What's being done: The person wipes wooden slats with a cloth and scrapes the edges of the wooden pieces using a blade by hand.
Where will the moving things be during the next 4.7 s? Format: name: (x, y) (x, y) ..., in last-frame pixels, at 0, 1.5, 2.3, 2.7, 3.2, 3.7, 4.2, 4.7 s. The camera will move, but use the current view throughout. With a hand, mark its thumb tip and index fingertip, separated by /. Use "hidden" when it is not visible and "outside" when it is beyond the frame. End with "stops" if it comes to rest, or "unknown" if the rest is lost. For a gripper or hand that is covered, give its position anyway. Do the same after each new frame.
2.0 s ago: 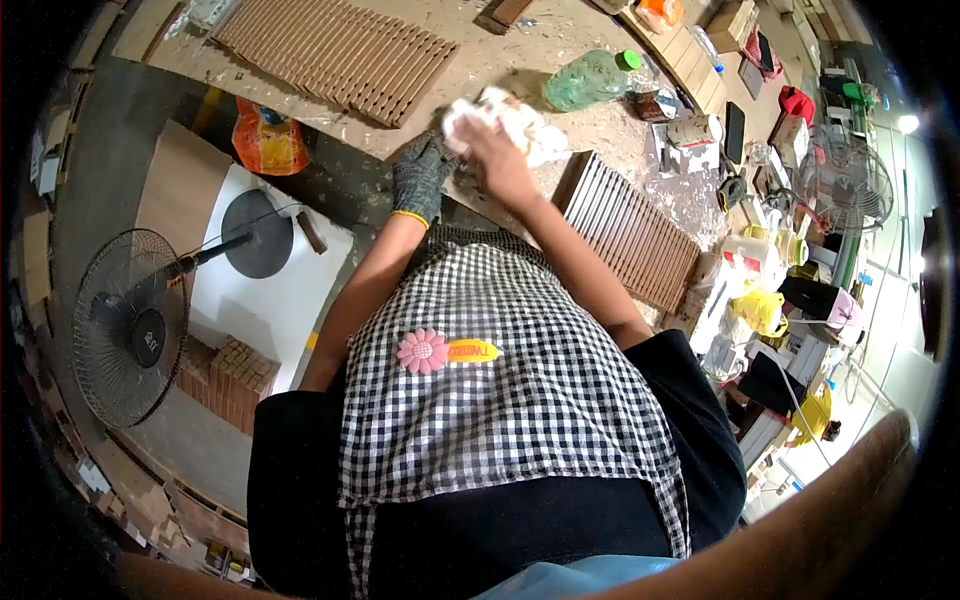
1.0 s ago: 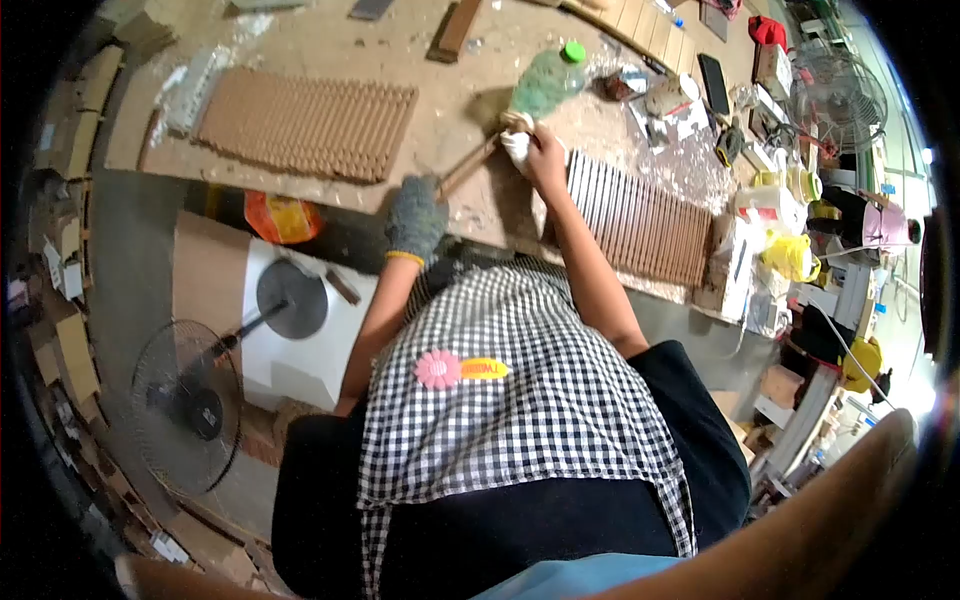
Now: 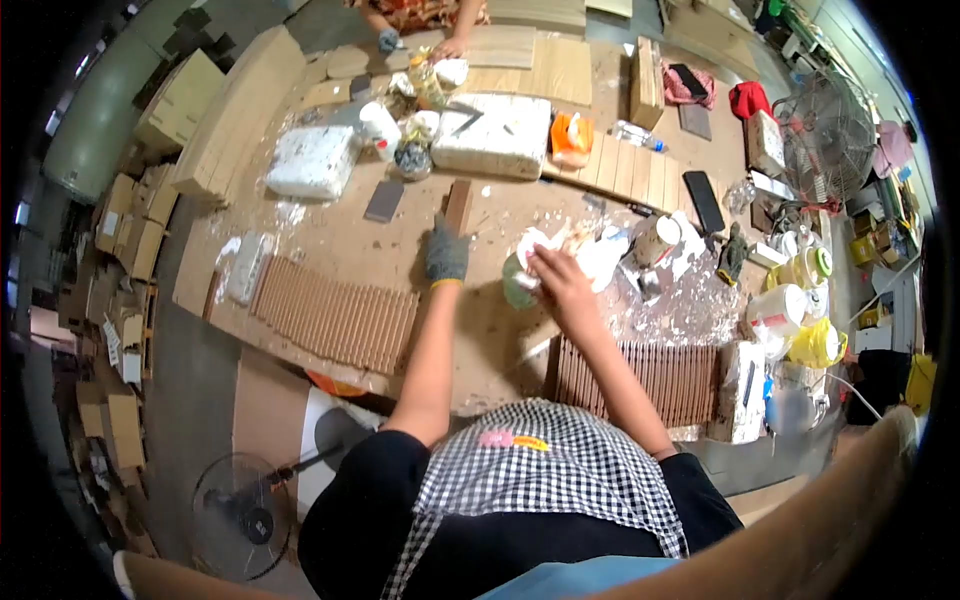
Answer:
stained white cloth: (573, 255) (597, 234) (653, 319) (463, 364) (483, 349) (481, 356) (508, 335) (521, 375)
brown wooden slat: (456, 207) (450, 227) stops
brown wooden slat: hidden (561, 377) (531, 371) (469, 326) (469, 363) (466, 344) (467, 367) (462, 350)
green plastic bottle: (521, 282) (555, 257) (554, 269) stops
left hand: (469, 236)/(439, 217) (551, 396)/(537, 354) (522, 390)/(520, 365) (457, 379)/(459, 368) (451, 378)/(458, 375) (452, 381)/(456, 374) (452, 375)/(457, 367) (460, 380)/(458, 368)
right hand: (542, 283)/(539, 255) (584, 247)/(592, 228) (700, 292)/(683, 277) (454, 384)/(446, 364) (460, 370)/(451, 353) (481, 378)/(461, 360) (493, 362)/(473, 344) (558, 358)/(541, 351)

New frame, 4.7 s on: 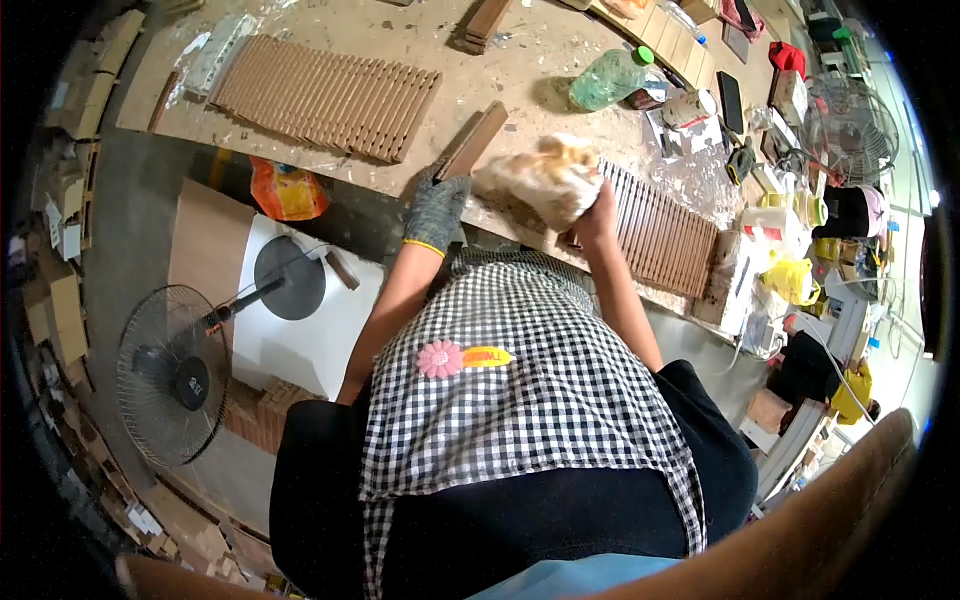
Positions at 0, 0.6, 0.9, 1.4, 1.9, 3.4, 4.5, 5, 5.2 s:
stained white cloth: (543, 180) (551, 133) (539, 150) (548, 141) (525, 151) (620, 179) (639, 183) stops
brown wooden slat: (473, 142) (485, 161) (473, 168) (473, 165) (473, 155) outside (443, 1) outside outside
left hand: (464, 177)/(462, 165) (475, 178)/(465, 164) (453, 168)/(461, 161) (446, 167)/(459, 161) (457, 179)/(443, 149) (438, 10)/(439, 10) (439, 10)/(425, 12) outside (489, 14)/outside
right hand: (593, 169)/(570, 160) (507, 141)/(501, 126) (517, 166)/(499, 139) (503, 170)/(495, 145) (523, 166)/(517, 144) (677, 150)/(651, 137) (700, 166)/(681, 152) stops

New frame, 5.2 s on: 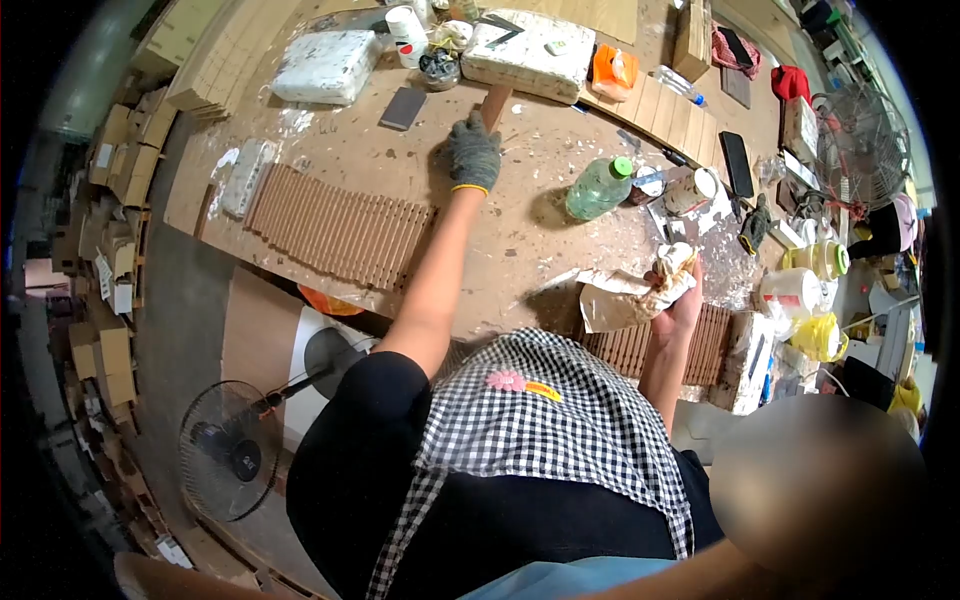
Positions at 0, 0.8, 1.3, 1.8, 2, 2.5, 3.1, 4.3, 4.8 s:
stained white cloth: (642, 289) (736, 310) (715, 313) (536, 288) (530, 267) (515, 262) (524, 242) (507, 307) (542, 308)
brown wooden slat: (490, 114) (501, 137) stops
brown wooden slat: hidden (595, 301) (582, 286) (490, 264) (484, 287) (477, 273) (488, 276) (493, 265) (509, 270)
left hand: (497, 137)/(469, 112) (599, 325)/(579, 313) (562, 304)/(550, 293) (497, 319)/(494, 292) (492, 316)/(490, 294) (472, 309)/(474, 295) (472, 310)/(461, 294) (467, 289)/(475, 285) (489, 288)/(492, 279)
right hand: (699, 258)/(680, 248) (782, 307)/(778, 298) (763, 290)/(744, 270) (489, 300)/(479, 276) (484, 285)/(477, 262) (503, 228)/(501, 224) (521, 199)/(528, 202) (509, 326)/(498, 310) (519, 292)/(518, 265)

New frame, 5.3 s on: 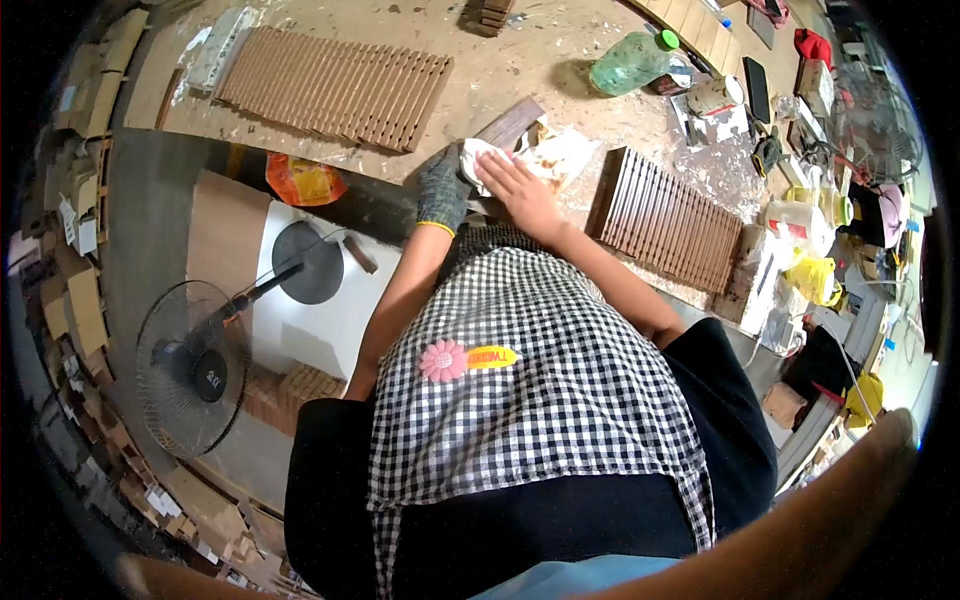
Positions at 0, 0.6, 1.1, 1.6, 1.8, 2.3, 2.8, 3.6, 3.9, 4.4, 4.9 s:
stained white cloth: (533, 156) (590, 124) (631, 131) (609, 126) stops
brown wooden slat: (506, 130) (499, 142) (511, 146) (480, 135) (465, 141) (463, 138) (465, 139) (452, 147) stops
small metal scraper blade: (698, 129) (698, 129) (698, 129) (694, 131) (683, 111) (511, 103) (512, 103) (527, 97) (519, 116) (527, 120) (518, 116)
left hand: (468, 155)/(470, 149) (477, 168)/(454, 127) (486, 175)/(465, 141) (443, 167)/(440, 162) (423, 152)/(446, 162) (448, 167)/(447, 160) (447, 167)/(446, 162) (425, 167)/(418, 161) stops
right hand: (505, 187)/(479, 160) (556, 120)/(540, 101) (552, 118)/(558, 107) (692, 133)/(701, 125) (681, 123)/(688, 114) (522, 117)/(517, 91) (521, 117)/(516, 92) (536, 112)/(527, 90) (537, 122)/(522, 109) (546, 111)/(529, 97) (513, 131)/(522, 91)

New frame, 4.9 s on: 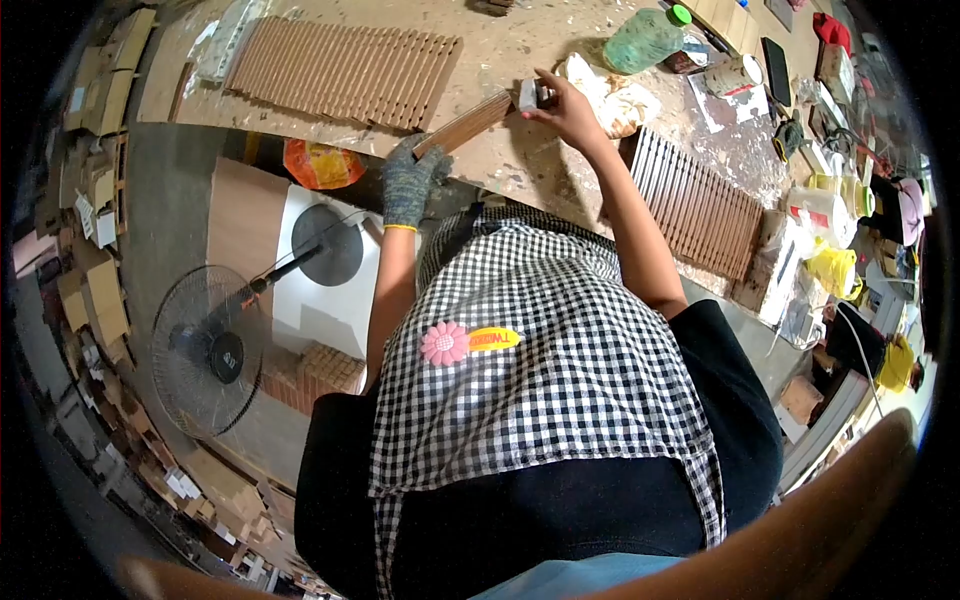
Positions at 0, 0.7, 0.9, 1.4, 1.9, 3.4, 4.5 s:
brown wooden slat: (465, 124) (468, 126) (466, 127) (467, 125) (462, 126) (486, 130) (478, 119)
small metal scraper blade: (530, 94) (525, 96) (516, 90) (535, 74) (540, 78) (515, 73) (706, 112)
left hand: (440, 147)/(431, 141) (445, 148)/(436, 141) (444, 148)/(437, 141) (441, 147)/(434, 140) (446, 153)/(438, 145) (482, 164)/(481, 152) (454, 143)/(453, 135)
right hand: (524, 110)/(532, 69) (516, 112)/(530, 76) (516, 107)/(530, 73) (529, 91)/(538, 56) (541, 96)/(542, 57) (525, 85)/(523, 76) (713, 118)/(710, 99)

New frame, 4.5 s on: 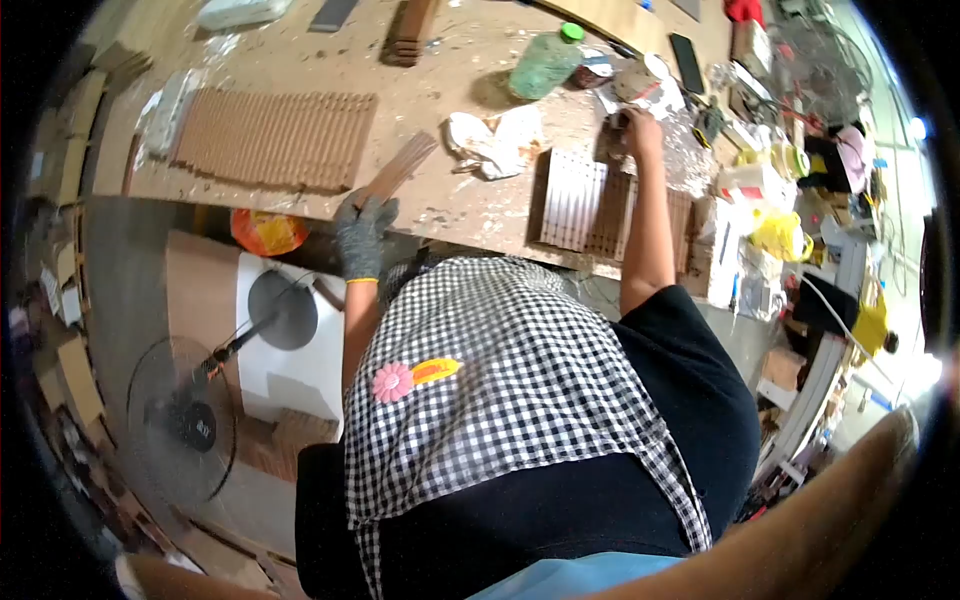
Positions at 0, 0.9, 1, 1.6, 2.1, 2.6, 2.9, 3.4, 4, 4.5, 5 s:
small metal scraper blade: (618, 120) (430, 109) (428, 109) (457, 104) (407, 148) (438, 115) (441, 118) (434, 132) (396, 177) (373, 192) (625, 120)
left hand: (378, 195)/(377, 188) (380, 196)/(378, 187) (379, 196)/(377, 186) (383, 196)/(376, 187) (384, 196)/(378, 186) (380, 196)/(373, 184) (361, 195)/(364, 189) (380, 199)/(363, 193) (388, 205)/(370, 189) (368, 186)/(387, 176) (397, 206)/(380, 191)
right hand: (627, 124)/(621, 106) (445, 109)/(433, 107) (445, 110)/(431, 112) (463, 110)/(454, 94) (422, 152)/(409, 126) (445, 117)/(438, 97) (444, 134)/(443, 106) (443, 144)/(438, 118) (415, 190)/(396, 167) (405, 199)/(378, 180) (615, 125)/(632, 113)

